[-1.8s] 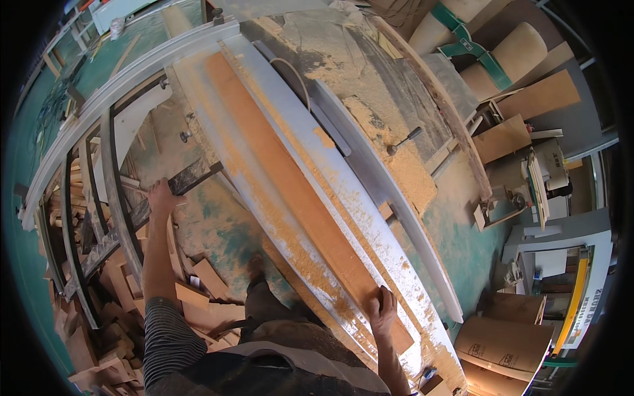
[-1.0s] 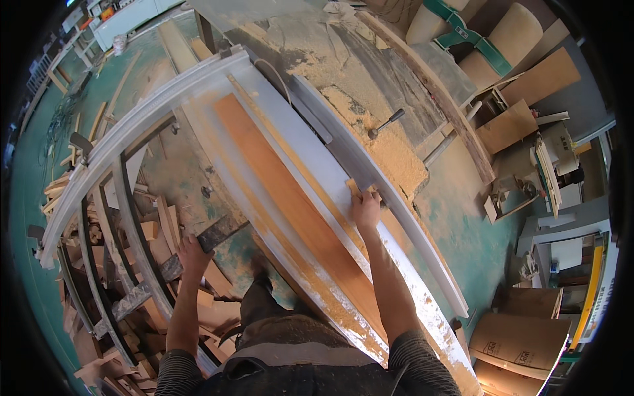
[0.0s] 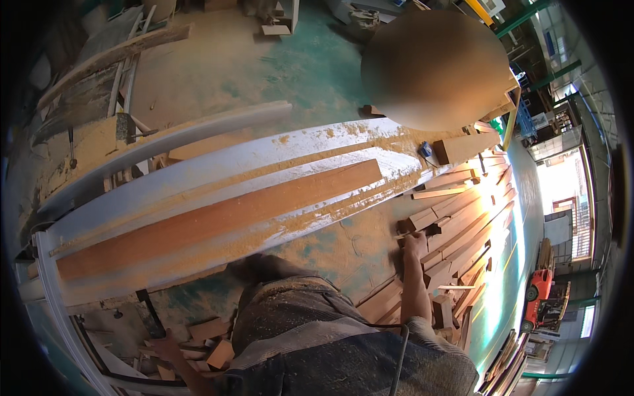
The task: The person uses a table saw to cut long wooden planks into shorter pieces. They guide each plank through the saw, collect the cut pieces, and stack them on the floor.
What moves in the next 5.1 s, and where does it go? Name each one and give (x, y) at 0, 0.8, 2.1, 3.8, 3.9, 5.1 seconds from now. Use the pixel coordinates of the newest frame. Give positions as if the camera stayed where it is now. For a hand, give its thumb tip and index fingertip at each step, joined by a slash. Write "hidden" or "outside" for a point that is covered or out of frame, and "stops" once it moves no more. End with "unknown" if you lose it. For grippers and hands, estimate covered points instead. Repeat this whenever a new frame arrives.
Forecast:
long reddish wooden plank: (220, 217) (220, 217) (206, 239) (177, 170) (177, 170) (190, 189)
saw's sliding table with metal frame: (238, 208) (202, 222) stops
left hand: (168, 329)/(152, 339) (177, 318)/(162, 323) (159, 223)/(141, 253) (156, 174)/(141, 177) (155, 174)/(141, 177) (126, 194)/(116, 199)
right hand: (409, 234)/(413, 234) (254, 165)/(248, 145) (374, 158)/(374, 172) (357, 118)/(357, 126) (356, 117)/(356, 126) (329, 125)/(338, 135)

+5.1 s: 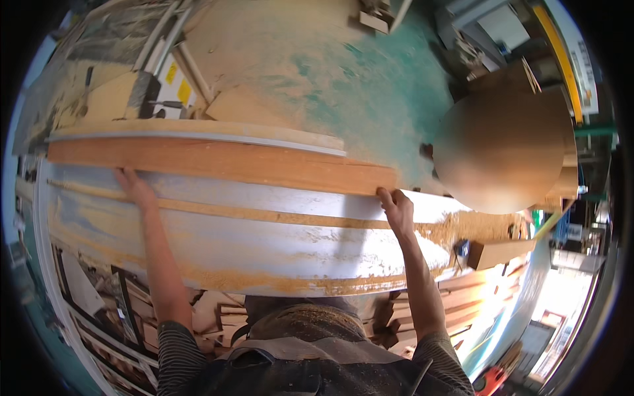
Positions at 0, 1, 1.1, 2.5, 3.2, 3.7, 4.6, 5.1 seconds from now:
long reddish wooden plank: (213, 160) (254, 191) (254, 191) (212, 164) (230, 174) (225, 187) (201, 158) (195, 155)
left hand: (128, 164)/(120, 161) (128, 177)/(133, 167) (128, 177)/(133, 167) (150, 173)/(142, 165) (186, 188)/(183, 177) (180, 193)/(186, 181) (162, 166)/(150, 160) (163, 163)/(146, 161)
right hand: (382, 191)/(387, 203) (379, 218)/(384, 211) (379, 219)/(383, 211) (383, 182)/(380, 177) (431, 200)/(430, 186) (436, 230)/(444, 204) (417, 182)/(411, 176) (416, 177)/(410, 179)

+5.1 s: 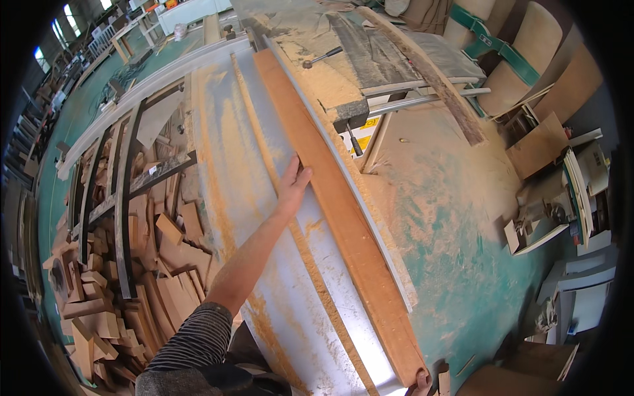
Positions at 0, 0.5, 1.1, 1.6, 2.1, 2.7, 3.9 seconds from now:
long reddish wooden plank: (332, 193) (335, 193) (342, 225) (351, 253) (340, 270) (338, 274) (319, 165)
saw's sliding table with metal frame: (279, 228) (279, 228) (279, 228) (279, 228) (279, 228) (279, 228) (267, 198)
left hand: (310, 168)/(302, 151) (311, 166)/(303, 151) (291, 156)/(287, 145) (293, 143)/(292, 136) (277, 136)/(281, 133) (279, 146)/(282, 143) (291, 133)/(286, 123)
right hand: (424, 370)/(418, 368) (408, 381)/(406, 379) (404, 374)/(397, 383) (392, 376)/(383, 379) (389, 378)/(383, 378) (396, 378)/(384, 383) (393, 356)/(384, 364)

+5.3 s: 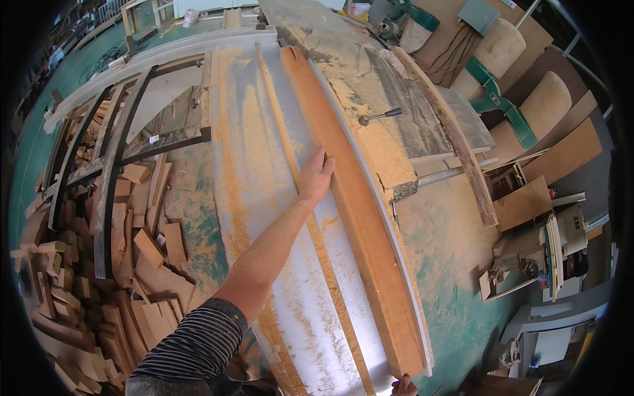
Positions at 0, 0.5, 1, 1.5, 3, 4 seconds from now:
long reddish wooden plank: (353, 188) (352, 178) (346, 161) (340, 145) (320, 107) (312, 94)
saw's sliding table with metal frame: (295, 218) (295, 206) (292, 190) (286, 170) (273, 128) (269, 113)
left hand: (332, 160)/(324, 149) (330, 145)/(323, 139) (323, 131)/(316, 124) (319, 118)/(313, 114) (302, 83)/(297, 81) (295, 75)/(289, 72)
right hand: (406, 376)/(396, 385) (406, 368)/(397, 377) (404, 356)/(394, 366) (403, 344)/(393, 354) (388, 300)/(383, 309) (385, 275)/(375, 290)

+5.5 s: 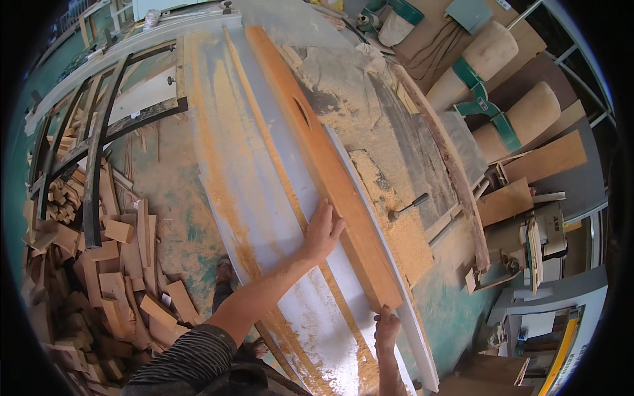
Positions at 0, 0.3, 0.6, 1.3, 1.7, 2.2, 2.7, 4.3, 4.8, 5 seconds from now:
long reddish wooden plank: (325, 160) (323, 161) (322, 157) (318, 150) (315, 142) (309, 129) (305, 115) (310, 126) stops
saw's sliding table with metal frame: (272, 188) (272, 189) (272, 186) (269, 182) (267, 172) (262, 158) (258, 143) (268, 167) stops
left hand: (344, 220)/(337, 207) (343, 218)/(334, 208) (340, 213)/(332, 202) (333, 194)/(324, 183) (326, 181)/(319, 170) (317, 162)/(310, 154) (308, 145)/(300, 135) (339, 230)/(324, 202) (335, 225)/(320, 196) (332, 222)/(317, 192)
right hand: (387, 308)/(376, 322) (385, 304)/(375, 318) (383, 300)/(374, 314) (378, 288)/(368, 301) (374, 277)/(365, 291) (367, 262)/(358, 271) (359, 241)/(350, 256) (375, 224)/(374, 212) (363, 213)/(361, 205) (361, 210)/(359, 203)

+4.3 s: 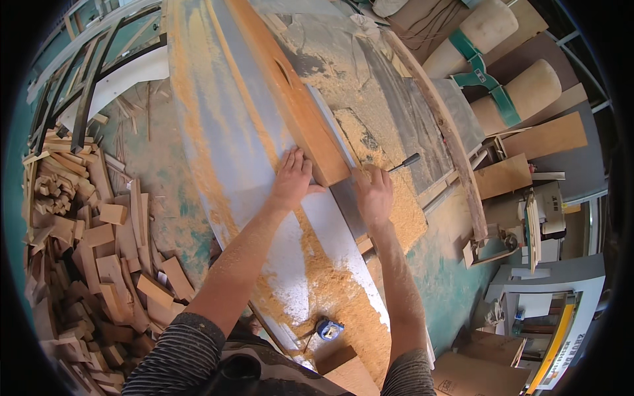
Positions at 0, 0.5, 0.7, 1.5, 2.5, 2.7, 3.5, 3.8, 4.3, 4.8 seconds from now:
long reddish wooden plank: (289, 84) (291, 89) (290, 85) (280, 70) (269, 54) (265, 47) (263, 16) (261, 13) (309, 17) (260, 109)
narrow wooden offcut strip: hidden hidden hidden hidden hidden hidden (225, 16) (225, 11) (215, 2) (206, 4)
saw's sliding table with metal frame: (248, 129) (252, 129) (250, 125) (241, 106) (231, 85) (228, 77) (211, 36) (211, 31) (204, 30) (190, 43)
left hand: (323, 190)/(307, 161) (319, 186)/(302, 156) (316, 182)/(299, 152) (305, 160)/(289, 131) (289, 127)/(273, 101) (286, 121)/(271, 95) (248, 96)/(235, 82) (245, 92)/(233, 81) (240, 89)/(231, 78) (264, 88)/(273, 102)
right hand: (361, 183)/(359, 170) (349, 172)/(345, 163) (346, 169)/(344, 161) (335, 145)/(332, 138) (316, 111)/(313, 105) (313, 105)/(311, 98) (305, 56)/(304, 51) (296, 59)/(306, 53) (415, 102)/(402, 102) (305, 324)/(280, 329)

